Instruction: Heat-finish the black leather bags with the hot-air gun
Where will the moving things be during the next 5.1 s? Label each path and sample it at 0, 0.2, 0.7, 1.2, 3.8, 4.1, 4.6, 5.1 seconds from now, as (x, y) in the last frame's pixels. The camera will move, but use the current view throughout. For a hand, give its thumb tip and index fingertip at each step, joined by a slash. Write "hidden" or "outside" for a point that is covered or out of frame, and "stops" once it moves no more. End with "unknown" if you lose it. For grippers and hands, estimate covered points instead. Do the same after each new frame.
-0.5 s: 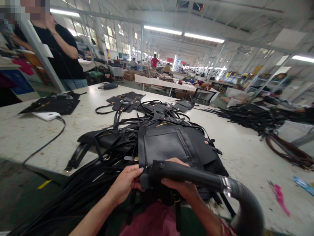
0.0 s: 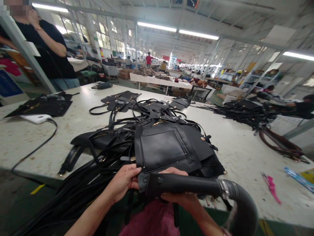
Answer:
black hot-air gun with hose: (182, 184) (176, 210) (180, 177) (174, 172) (259, 225) (241, 204) (231, 174) hidden
black leather bag with pocket: (167, 148) (168, 149) (167, 146) (167, 143) stops
left hand: (146, 169)/(148, 171) (148, 171)/(148, 173) (148, 169)/(150, 166) (148, 168)/(150, 164) (178, 160)/(181, 147) (195, 166)/(200, 164) (197, 164)/(201, 163) (195, 164)/(195, 167)
right hand: (160, 194)/(159, 178) (149, 198)/(144, 192) (155, 178)/(159, 166) (149, 173)/(153, 161) (225, 197)/(223, 196) (215, 184)/(215, 195) (212, 164)/(213, 172) unknown

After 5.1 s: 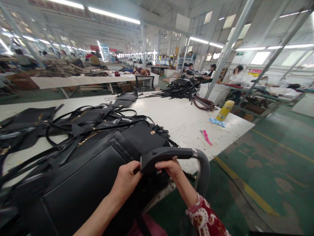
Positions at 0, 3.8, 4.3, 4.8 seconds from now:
black hot-air gun with hose: hidden (110, 164) (116, 170) (148, 175)
black leather bag with pocket: (88, 180) outside stops
black leather bag with gold zipper: hidden (87, 158) (83, 159) (74, 213)
left hand: (145, 172)/(146, 174) (72, 187)/(66, 187) (73, 182)/(70, 194) outside

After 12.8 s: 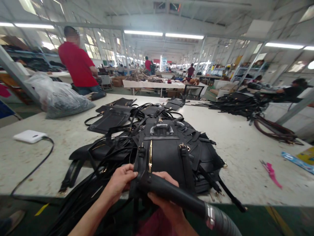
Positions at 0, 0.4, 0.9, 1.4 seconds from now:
black hot-air gun with hose: (174, 195) (182, 188) (235, 194) (240, 203)
black leather bag with gold zipper: (162, 161) (163, 157) (131, 122) (159, 143)
left hand: (142, 172)/(136, 172) (148, 152)/(146, 152) (133, 102)/(133, 96) (171, 165)/(181, 155)
right hand: (149, 191)/(152, 180) (155, 183)/(159, 171) (201, 178)/(205, 169) (207, 185)/(210, 172)

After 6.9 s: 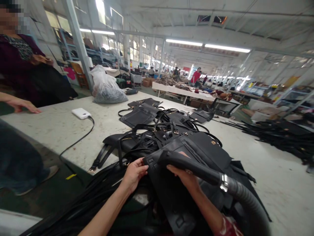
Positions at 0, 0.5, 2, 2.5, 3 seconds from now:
black hot-air gun with hose: (195, 151) (174, 166) (231, 226) (241, 231) outside
black leather bag with gold zipper: (186, 180) (199, 159) (188, 162) stops
left hand: (150, 166)/(149, 159) (153, 171)/(155, 166) (180, 210)/(178, 196) (182, 208)/(180, 190) (182, 201)/(181, 186)

